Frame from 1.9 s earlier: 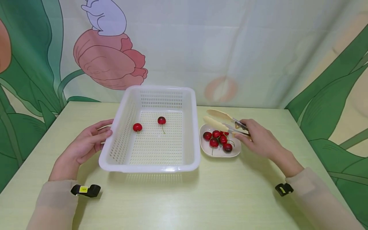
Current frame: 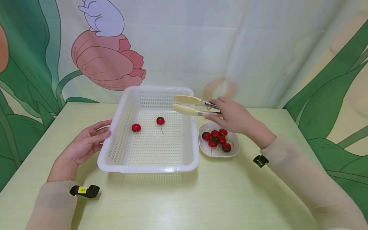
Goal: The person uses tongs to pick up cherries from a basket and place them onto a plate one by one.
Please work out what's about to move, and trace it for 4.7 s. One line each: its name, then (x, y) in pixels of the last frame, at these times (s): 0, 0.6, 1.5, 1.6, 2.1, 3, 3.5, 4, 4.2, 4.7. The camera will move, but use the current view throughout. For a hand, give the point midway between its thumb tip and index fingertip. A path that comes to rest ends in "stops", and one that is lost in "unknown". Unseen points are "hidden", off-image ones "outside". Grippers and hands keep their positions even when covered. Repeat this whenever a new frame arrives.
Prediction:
cream-tipped metal tongs: (205, 109) (189, 107) (178, 114) (177, 114) (176, 117) (174, 115) (177, 112) (191, 108) (198, 106) (217, 108)
dark red cherry: (160, 121) (160, 121) (160, 121) (160, 121) (160, 121) (157, 116) (157, 110) (169, 104) (176, 101) (194, 100)
right hand: (201, 112) (187, 110) (177, 117) (176, 118) (175, 120) (174, 117) (178, 114) (190, 111) (196, 110) (213, 113)

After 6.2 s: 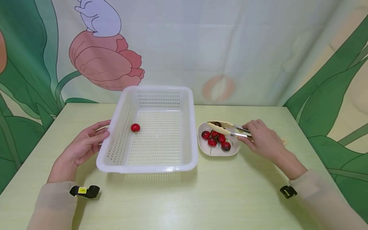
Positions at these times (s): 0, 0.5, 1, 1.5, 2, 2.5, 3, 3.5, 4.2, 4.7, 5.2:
cream-tipped metal tongs: (237, 131) (234, 134) (235, 129) (233, 119) (220, 109) (197, 107) (178, 109) (167, 116) (160, 119) stops
dark red cherry: (217, 125) (211, 128) (207, 129) stops
right hand: (230, 132) (227, 134) (227, 131) (226, 121) (214, 112) (194, 110) (178, 113) (169, 119) (163, 122) stops

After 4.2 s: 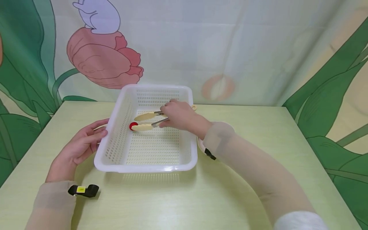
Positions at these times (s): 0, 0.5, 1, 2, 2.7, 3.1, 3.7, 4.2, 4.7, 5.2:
cream-tipped metal tongs: (159, 118) (157, 121) (157, 120) (167, 115) (184, 108) (198, 110) (227, 114) (241, 124) (240, 137) (237, 140)
bright red cherry: (133, 126) (133, 126) (134, 126) (139, 114) (154, 102) (166, 102) (196, 101) (211, 113) (208, 134) (206, 140)
right hand: (162, 121) (159, 123) (159, 122) (167, 116) (184, 110) (196, 113) (221, 117) (233, 126) (231, 136) (229, 140)

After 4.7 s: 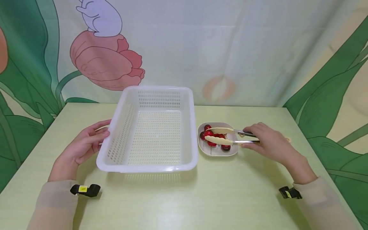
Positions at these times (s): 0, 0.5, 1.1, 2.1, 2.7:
cream-tipped metal tongs: (241, 137) (238, 141) (240, 134) (250, 128) (248, 134)
bright red cherry: (209, 134) (207, 141) (206, 147) stops
right hand: (232, 137) (230, 140) (232, 134) (240, 129) (239, 135)

